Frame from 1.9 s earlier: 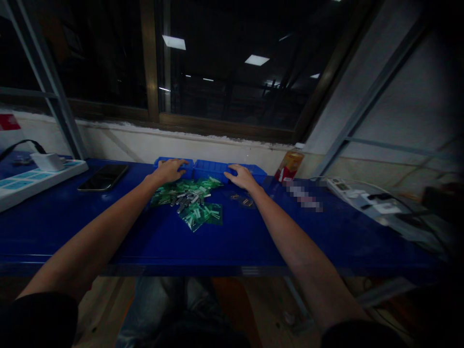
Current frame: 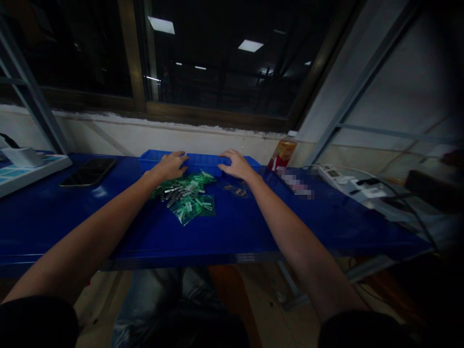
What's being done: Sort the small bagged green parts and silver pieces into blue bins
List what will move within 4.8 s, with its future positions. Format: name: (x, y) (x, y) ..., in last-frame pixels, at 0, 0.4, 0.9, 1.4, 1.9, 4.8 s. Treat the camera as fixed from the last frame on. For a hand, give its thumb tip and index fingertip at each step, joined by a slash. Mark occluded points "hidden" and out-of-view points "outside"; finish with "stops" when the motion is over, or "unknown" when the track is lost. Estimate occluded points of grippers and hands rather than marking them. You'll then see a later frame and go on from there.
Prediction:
small green bag of parts: (204, 178) (204, 179) (203, 158) (195, 150) (191, 157) hidden
left hand: (187, 167)/(189, 157) (195, 167)/(198, 160) (192, 147)/(197, 161) (190, 155)/(193, 150) (186, 146)/(194, 163) (153, 170)/(154, 165)
right hand: (219, 165)/(217, 157) (209, 175)/(204, 174) (208, 155)/(206, 156) (200, 155)/(199, 163) (200, 160)/(193, 159) (144, 245)/(104, 240)

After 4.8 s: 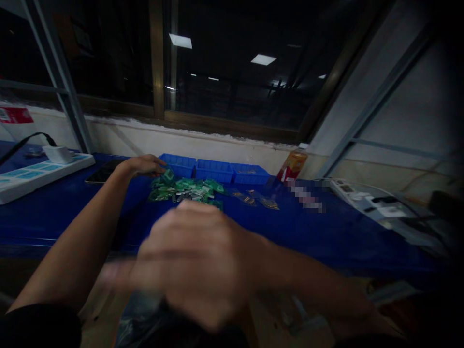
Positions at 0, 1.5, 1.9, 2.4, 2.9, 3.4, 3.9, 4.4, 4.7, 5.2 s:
small green bag of parts: (166, 178) (205, 173) (200, 168) (206, 172) (196, 169) hidden hidden hidden hidden hidden
left hand: (167, 173)/(168, 169) (203, 174)/(206, 170) (198, 158)/(202, 171) (206, 174)/(211, 168) (196, 164)/(195, 170) (182, 156)/(184, 163) (191, 165)/(190, 172) (202, 167)/(199, 181) (201, 172)/(201, 175) (203, 179)/(206, 179)
right hand: (167, 238)/(134, 231) (211, 163)/(205, 173) (209, 173)/(200, 166) (213, 161)/(205, 171) (205, 173)/(196, 167) (203, 183)/(203, 177) (201, 191)/(200, 175) (209, 177)/(208, 170) (203, 180)/(201, 179) (212, 170)/(212, 175)

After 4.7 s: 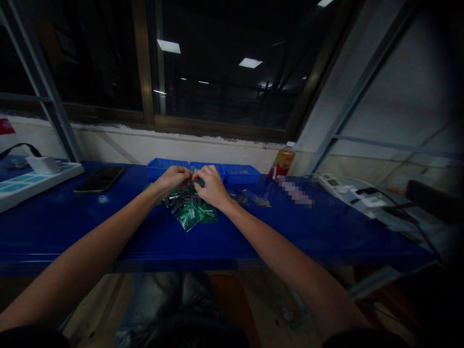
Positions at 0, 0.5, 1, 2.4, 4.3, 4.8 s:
small green bag of parts: (194, 177) (203, 181) (202, 170) (199, 169) (190, 158) hidden
left hand: (193, 174)/(193, 177) (195, 181)/(198, 181) (196, 176)/(196, 174) (192, 171)/(192, 173) (181, 164)/(181, 161) unknown
right hand: (195, 182)/(193, 181) (203, 172)/(204, 177) (206, 170)/(206, 167) (205, 173)/(203, 177) (195, 159)/(194, 162) (186, 177)/(187, 175)

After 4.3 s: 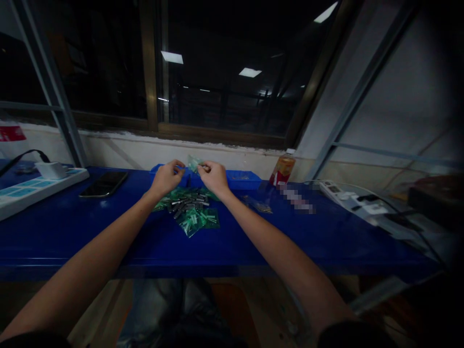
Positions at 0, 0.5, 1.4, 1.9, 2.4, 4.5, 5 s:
small green bag of parts: hidden hidden (179, 177) (186, 175) (186, 172) (191, 173) (191, 173)
right hand: (198, 165)/(196, 168) (189, 183)/(189, 180) (187, 173)/(186, 182) (189, 170)/(190, 179) (192, 171)/(192, 172) (199, 172)/(200, 166) (200, 171)/(201, 167)

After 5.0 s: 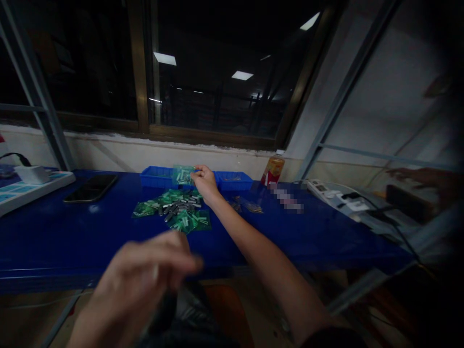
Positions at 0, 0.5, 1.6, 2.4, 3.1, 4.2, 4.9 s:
small green bag of parts: (183, 175) (175, 175) (174, 179) hidden hidden hidden hidden
small green bag of parts: hidden hidden hidden (169, 196) (161, 192) (173, 184) (180, 176)
left hand: (170, 226)/(194, 225) (171, 170)/(171, 175) (170, 172)/(167, 175) (174, 195)/(168, 196) (159, 190)/(157, 186) (171, 179)/(173, 176) (176, 178)/(177, 175)
right hand: (192, 173)/(193, 169) (186, 178)/(182, 178) (183, 178)/(177, 175) (183, 192)/(180, 188) (182, 204)/(179, 198) (183, 181)/(179, 180) (188, 169)/(186, 175)

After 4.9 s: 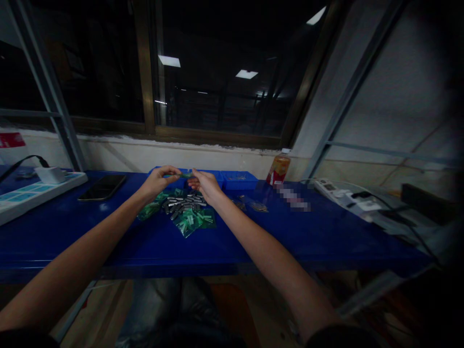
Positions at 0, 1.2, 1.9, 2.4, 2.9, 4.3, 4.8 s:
left hand: (181, 177)/(181, 175) (182, 175)/(178, 174) (187, 181)/(187, 180) (180, 173)/(180, 177) (185, 180)/(187, 179) (178, 195)/(172, 195) (176, 186)/(172, 189)
right hand: (192, 169)/(191, 174) (193, 179)/(186, 178) (193, 173)/(192, 178) (191, 180)/(182, 173) (190, 169)/(188, 180) unknown

